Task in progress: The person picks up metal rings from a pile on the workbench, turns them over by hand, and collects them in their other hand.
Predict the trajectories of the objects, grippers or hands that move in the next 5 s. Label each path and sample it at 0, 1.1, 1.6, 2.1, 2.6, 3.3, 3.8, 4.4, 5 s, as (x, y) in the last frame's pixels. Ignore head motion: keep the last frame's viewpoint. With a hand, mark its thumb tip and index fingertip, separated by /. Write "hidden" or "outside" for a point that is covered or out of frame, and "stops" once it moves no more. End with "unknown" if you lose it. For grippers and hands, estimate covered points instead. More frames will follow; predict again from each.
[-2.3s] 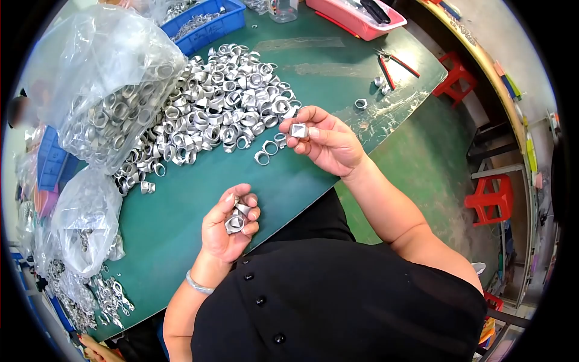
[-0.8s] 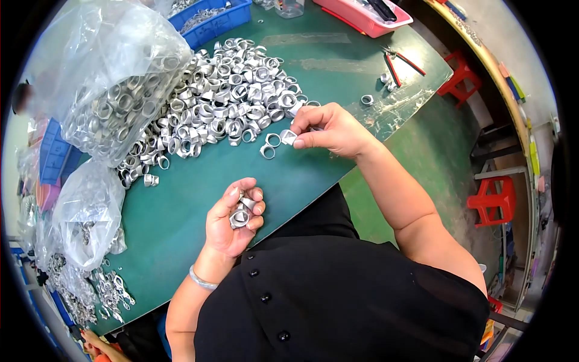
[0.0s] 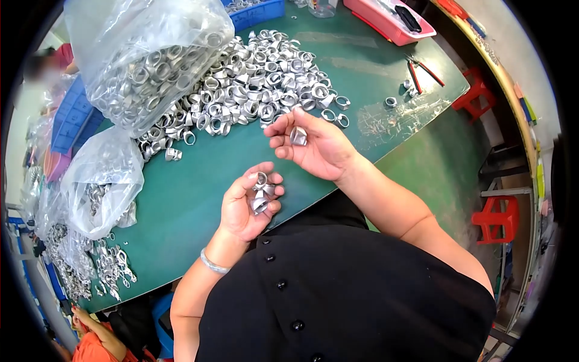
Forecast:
bunch of silver rings: (261, 194) (253, 200) (255, 199) (250, 204) (250, 207) (248, 205) (248, 206) (248, 206) (212, 228)
silver signet ring: (299, 137) (276, 145) (270, 151) (254, 174) (261, 180) (255, 179) (254, 178) (254, 179) (211, 210)
left hand: (251, 173)/(268, 165) (241, 174)/(259, 173) (242, 172)/(263, 173) (241, 173)/(258, 178) (246, 174)/(253, 182) (242, 173)/(252, 180) (242, 174)/(251, 183) (240, 172)/(251, 184) (199, 203)/(208, 207)
right hand: (298, 111)/(277, 126) (279, 125)/(259, 129) (274, 132)/(253, 138) (257, 159)/(240, 168) (262, 177)/(251, 174) (265, 178)/(252, 164) (262, 176)/(251, 166) (262, 177)/(251, 167) (262, 192)/(248, 177)

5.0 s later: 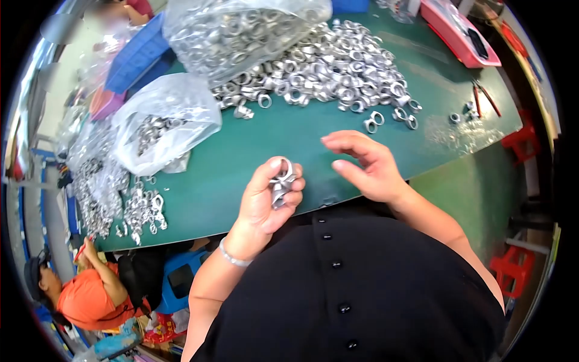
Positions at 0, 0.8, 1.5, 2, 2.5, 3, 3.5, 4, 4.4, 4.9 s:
bunch of silver rings: (280, 186) (198, 119) hidden hidden hidden hidden hidden hidden hidden hidden
silver signet ring: (370, 126) (370, 126) (370, 126) (370, 126) (370, 126) (370, 126) (370, 126) (379, 127) (380, 133) (353, 165)
silver signet ring: (377, 118) (377, 118) (377, 118) (377, 118) (377, 118) (377, 118) (377, 118) (376, 121) (373, 124) (343, 147)
silver signet ring: (400, 114) (400, 114) (400, 114) (401, 126) (384, 151) (377, 139) (332, 168) (333, 169) stops
silver signet ring: (412, 122) (415, 121) hidden hidden (408, 123) (394, 143) (344, 159) (343, 161) (344, 162) hidden
left hand: (275, 159)/(282, 165) (222, 101)/(216, 86) (366, 142)/(368, 127) (367, 148)/(366, 138) (368, 134)/(373, 141) (354, 131)/(367, 140) (342, 142)/(354, 146) (344, 145)/(355, 148) (344, 145)/(356, 148) (335, 131)/(360, 144)
right hand: (338, 164)/(330, 146) (421, 123)/(421, 112) (408, 123)/(408, 108) (408, 129)/(408, 117) (399, 129)/(399, 122) (381, 151)/(379, 131) (370, 136)/(379, 113) (378, 131)/(378, 115) (390, 134)/(380, 116) (367, 165)/(358, 153)

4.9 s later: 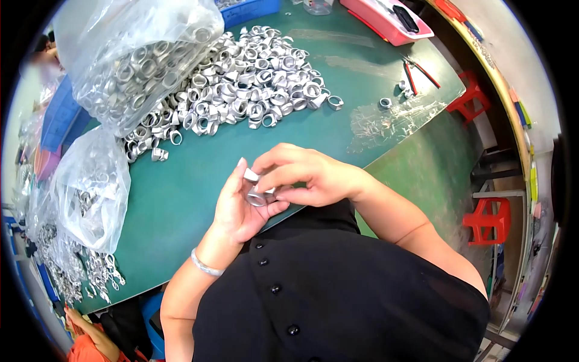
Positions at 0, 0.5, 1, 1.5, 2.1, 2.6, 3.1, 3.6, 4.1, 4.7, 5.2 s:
silver signet ring: (336, 102) (321, 93) hidden hidden hidden (346, 131) (353, 128) (360, 125) hidden hidden hidden
bunch of silver rings: hidden (263, 192) (262, 193) (262, 194) (264, 195) (264, 195) (265, 194) (265, 195) (269, 175) (264, 185) (264, 186)
silver signet ring: hidden hidden (320, 98) (319, 111) (307, 129) stops
silver signet ring: hidden hidden hidden hidden (322, 111) (329, 117) (333, 121) (348, 107) (275, 169) hidden hidden
left hand: (242, 159)/(273, 165) (257, 170)/(269, 172) unknown
right hand: (283, 189)/(266, 181) (314, 100)/(312, 81) (325, 106)/(326, 90) (330, 119)/(327, 108) (327, 126)/(327, 108) (332, 138)/(333, 114) (335, 130)/(337, 121) (363, 98)/(355, 110) (269, 184)/(258, 161) (339, 95)/(339, 81) (329, 99)/(330, 88)

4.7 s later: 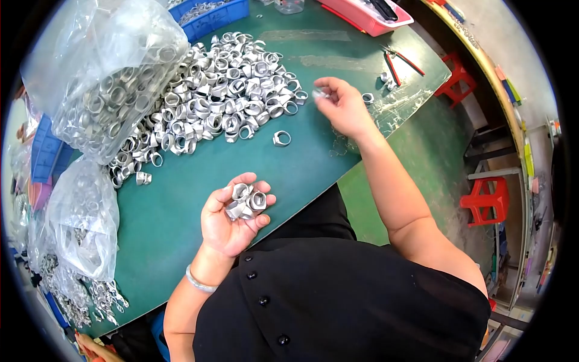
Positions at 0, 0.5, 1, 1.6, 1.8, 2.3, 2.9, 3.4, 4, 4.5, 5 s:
silver signet ring: (281, 138) (281, 138) (281, 138) (281, 139) (283, 139) (301, 129) (323, 119) (302, 148) hidden hidden hidden
silver signet ring: (320, 93) (313, 111) (302, 138) hidden hidden hidden hidden hidden hidden hidden hidden
silver signet ring: (300, 96) (301, 99) (287, 122) hidden hidden hidden hidden hidden hidden hidden hidden
silver signet ring: (290, 108) (290, 108) (290, 108) (290, 108) (290, 108) (291, 108) (297, 119) (293, 135) hidden hidden hidden
silver signet ring: hidden hidden hidden hidden hidden hidden hidden hidden (282, 104) (295, 127) (311, 105)
left hand: (226, 186)/(250, 175) (226, 186)/(249, 177) (222, 179)/(256, 171) (221, 181)/(243, 176) (222, 182)/(243, 177) (222, 182)/(243, 177) (223, 183)/(245, 178) (221, 179)/(249, 171) (215, 181)/(239, 173) (217, 182)/(242, 175) unknown
right hand: (316, 97)/(315, 82) (306, 102)/(306, 90) (297, 124)/(292, 121) (288, 147)/(282, 130) (289, 150)/(279, 132) (298, 114)/(299, 104) (303, 130)/(294, 113) (290, 114)/(279, 125) (287, 119)/(284, 110) (300, 136)/(296, 117) (300, 113)/(289, 99)

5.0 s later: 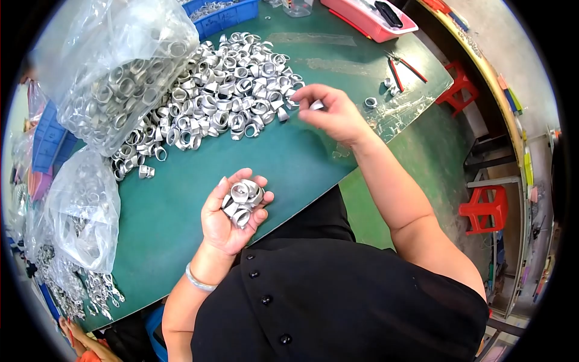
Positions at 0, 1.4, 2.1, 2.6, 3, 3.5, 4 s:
bunch of silver rings: hidden (243, 201) (237, 202) (215, 203) (93, 261) hidden hidden
silver signet ring: (282, 114) (277, 133) (241, 187) hidden hidden hidden hidden
silver signet ring: hidden hidden hidden hidden (270, 118) (279, 122) (300, 111)
small clear plastic bag of rings: (82, 211) (82, 211) (82, 211) (82, 211) (82, 211) (95, 203) (92, 207)
right hand: (306, 113)/(295, 100) (288, 141)/(287, 133) (239, 193)/(226, 177) (267, 128)/(259, 115) (275, 126)/(274, 117) (291, 136)/(294, 130) (297, 111)/(287, 93)

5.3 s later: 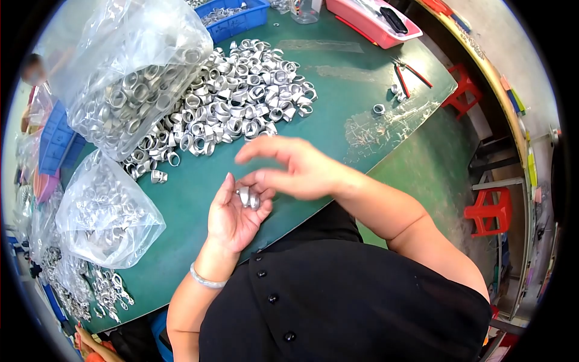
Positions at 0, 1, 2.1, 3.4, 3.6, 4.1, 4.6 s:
bunch of silver rings: (251, 197) (249, 203) (252, 207) (253, 211) (254, 210) (252, 212) (259, 214)
silver signet ring: hidden hidden hidden (308, 110) (308, 113) (316, 114) (261, 182)
left hand: (227, 174)/(256, 171) (238, 183)/(255, 182) (231, 180)/(256, 180) (237, 187)/(253, 186) (237, 187)/(253, 184) (236, 189)/(251, 186) (227, 184)/(257, 178)
right hand: (264, 173)/(247, 160) (279, 110)/(282, 104) (274, 145)/(264, 134) (314, 113)/(313, 103) (309, 118)/(310, 109) (331, 107)/(319, 109) (264, 188)/(255, 177)

